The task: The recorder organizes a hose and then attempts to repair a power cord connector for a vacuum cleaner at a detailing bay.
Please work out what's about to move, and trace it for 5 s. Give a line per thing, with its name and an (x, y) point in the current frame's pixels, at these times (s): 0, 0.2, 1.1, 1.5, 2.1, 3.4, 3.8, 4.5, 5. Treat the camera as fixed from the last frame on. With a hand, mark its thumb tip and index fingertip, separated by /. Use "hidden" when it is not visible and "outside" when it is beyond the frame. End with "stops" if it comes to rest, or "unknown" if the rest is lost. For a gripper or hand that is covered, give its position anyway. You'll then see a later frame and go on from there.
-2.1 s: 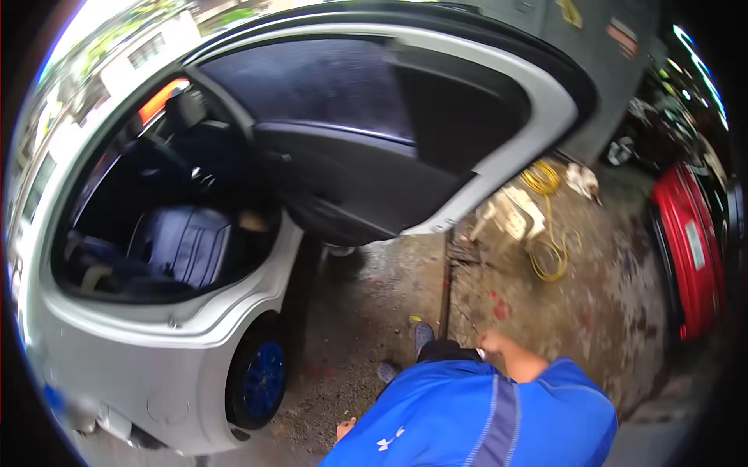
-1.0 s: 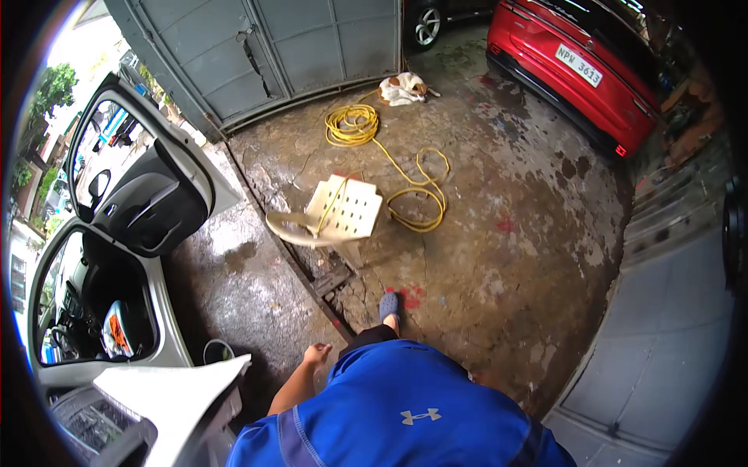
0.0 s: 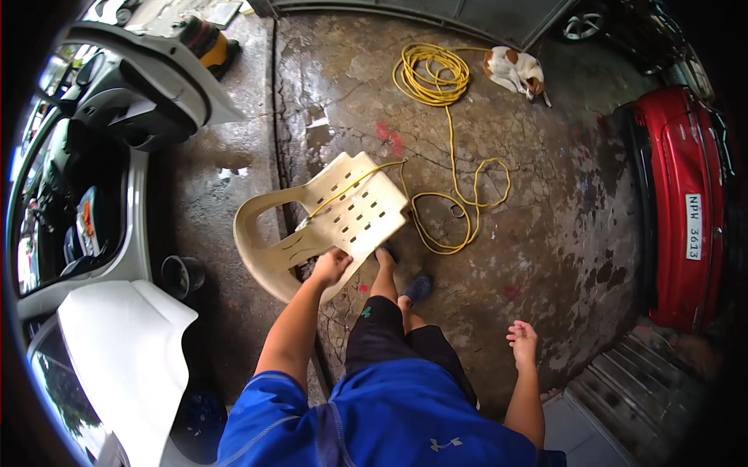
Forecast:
yellow extension cord: (451, 169) (451, 169) (410, 247) (414, 231) (453, 127) (392, 210) (342, 239) (381, 236) (408, 240)
left hand: (351, 258)/(344, 258) (345, 228)/(336, 227) (324, 218)/(271, 210) (70, 329)/(83, 338) (309, 153)/(309, 179) (337, 320)/(335, 321) (299, 366)/(315, 371) (372, 267)/(388, 266) (373, 265)/(353, 269)
right hand: (515, 326)/(513, 323) (486, 335)/(485, 332) (395, 229)/(391, 202) (489, 188)/(491, 185) (600, 160)/(580, 147) (401, 216)/(400, 210) (413, 202)/(426, 192) (393, 266)/(365, 253) (387, 217)/(394, 232)

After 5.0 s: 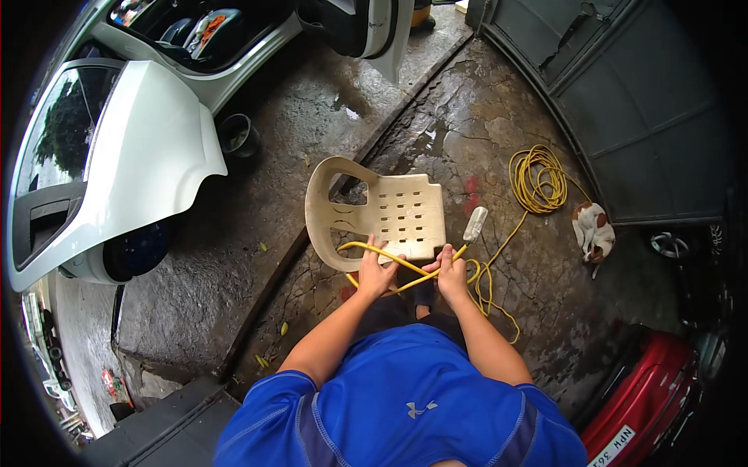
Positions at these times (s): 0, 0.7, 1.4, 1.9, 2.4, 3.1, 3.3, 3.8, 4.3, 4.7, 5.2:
yellow extension cord: (421, 274) (388, 281) (367, 251) (344, 251) (342, 258) (346, 260) (351, 261) (346, 284) (342, 276) (326, 266) (317, 253)
left hand: (401, 265)/(385, 255) (381, 276)/(380, 256) (279, 236)/(271, 239) (306, 248)/(306, 245) (314, 209)/(320, 202) (330, 262)/(334, 261) (333, 268)/(339, 267) (320, 263)/(329, 262) (338, 273)/(344, 269) (337, 274)/(344, 270) (286, 208)/(300, 209)
right hand: (442, 246)/(435, 259) (379, 275)/(386, 277) (412, 265)/(428, 273) (357, 260)/(360, 267) (349, 272)/(351, 287) (345, 269)/(350, 264) (352, 273)/(354, 264) (371, 277)/(375, 288) (364, 260)/(352, 272) (336, 268)/(334, 265) (325, 269)/(323, 267)

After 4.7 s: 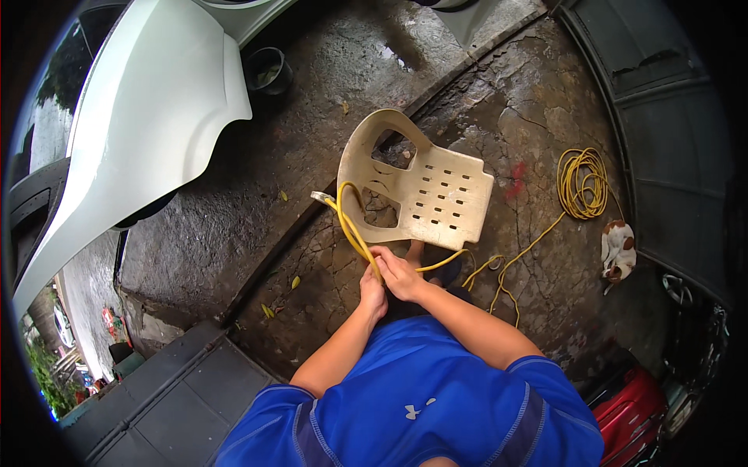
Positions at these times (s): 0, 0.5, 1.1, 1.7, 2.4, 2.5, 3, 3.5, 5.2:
yellow extension cord: (366, 253) (360, 241) (360, 223) (365, 233) (373, 260) (371, 260) (359, 239) (376, 246) (581, 182)
left hand: (376, 261)/(383, 255) (327, 180)/(344, 184) (300, 171)/(318, 171) (282, 151)/(297, 157) (309, 180)/(316, 181) (304, 181)/(312, 184) (335, 207)/(339, 206) (340, 203)/(348, 205) (314, 282)/(310, 269)
right hand: (381, 264)/(377, 257) (368, 262)/(364, 257) (365, 247)/(370, 235) (399, 262)/(410, 271) (422, 300)/(435, 307) (423, 299)/(438, 306) (362, 250)/(368, 257) (375, 255)/(387, 262) (472, 248)/(474, 247)

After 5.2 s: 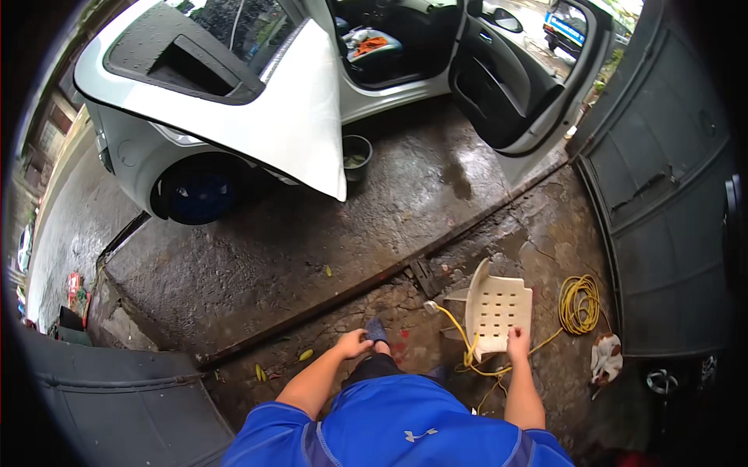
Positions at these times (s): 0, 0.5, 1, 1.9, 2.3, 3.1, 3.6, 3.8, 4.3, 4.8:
white front car door: (526, 82) (526, 82) (526, 82) (521, 59) (531, 61) (492, 63) (429, 62) (425, 63) (436, 70) (412, 70)
left hand: (369, 344)/(363, 333) (281, 331)/(282, 334) unknown
right hand: (507, 329)/(507, 330) (425, 287)/(429, 285) (467, 195)/(470, 196) (570, 77)/(570, 87) (589, 79)/(589, 88) (537, 66)/(542, 63) (546, 202)/(543, 204) (552, 205)/(551, 207) (528, 171)/(528, 176) (552, 143)/(551, 147)

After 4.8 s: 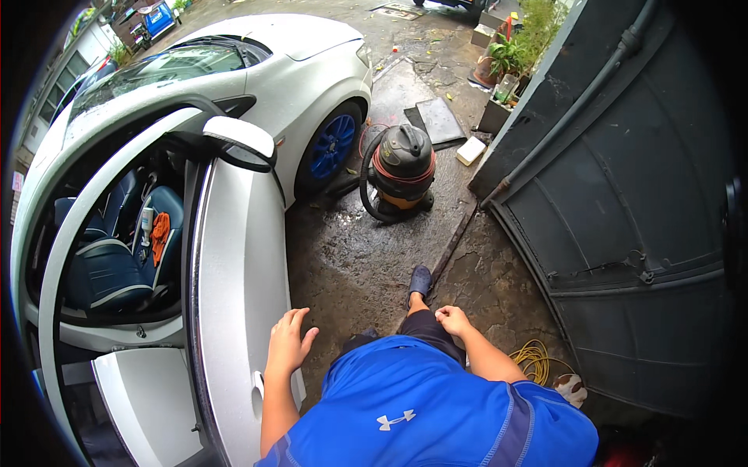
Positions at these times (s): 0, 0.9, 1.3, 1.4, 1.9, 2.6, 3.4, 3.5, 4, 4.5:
black and yellow canister vacuum: (402, 170) (402, 170) (402, 170) (412, 165) (411, 162) (413, 183) (373, 272) (371, 279) (360, 401) (348, 459)
black ribbed vacuum hose: (366, 177) (366, 177) (376, 170) (380, 173) (394, 180) (365, 251) (509, 456) (512, 466) hidden hidden
left hand: (312, 329)/(301, 310) (359, 214)/(353, 217) (368, 164)/(363, 167) (372, 164)/(364, 165) (387, 176)/(380, 174) (380, 232)/(371, 249) (580, 432)/(564, 436) (583, 441)/(565, 445) unknown
right hand: (437, 314)/(438, 313) (460, 225)/(461, 228) (416, 154)/(428, 147) (413, 149)/(427, 144) (410, 148)/(415, 147) (418, 164)/(418, 161) (375, 256)/(367, 257) (372, 265)/(365, 265) (356, 422)/(355, 418) outside

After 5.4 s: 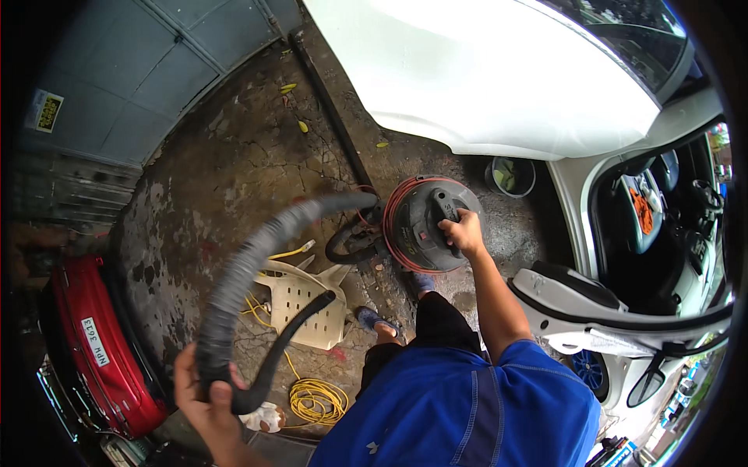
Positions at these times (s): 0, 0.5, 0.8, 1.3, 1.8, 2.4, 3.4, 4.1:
black and yellow canister vacuum: (430, 224) (447, 207) stops
black ribbed vacuum hose: (234, 286) (322, 231) (341, 221) (358, 238) (359, 259) (337, 281) (378, 271) (373, 246)
white rear car door: (503, 70) (503, 70) (503, 70) (503, 70) (503, 70) (485, 43) (537, 63) (537, 63)
left hand: (221, 383)/(195, 341) (314, 287)/(294, 266) (337, 268)/(317, 248) (349, 282)/(331, 259) (354, 289)/(340, 263) (338, 323)/(317, 303) (386, 313)/(360, 296) (378, 262)/(349, 234)
right hand: (443, 224)/(447, 224) (461, 209)/(470, 200) (492, 224)/(496, 218) (490, 269)/(492, 268) (496, 319)/(499, 315) (444, 55)/(452, 46) (440, 232)/(449, 232) (432, 296)/(422, 273)

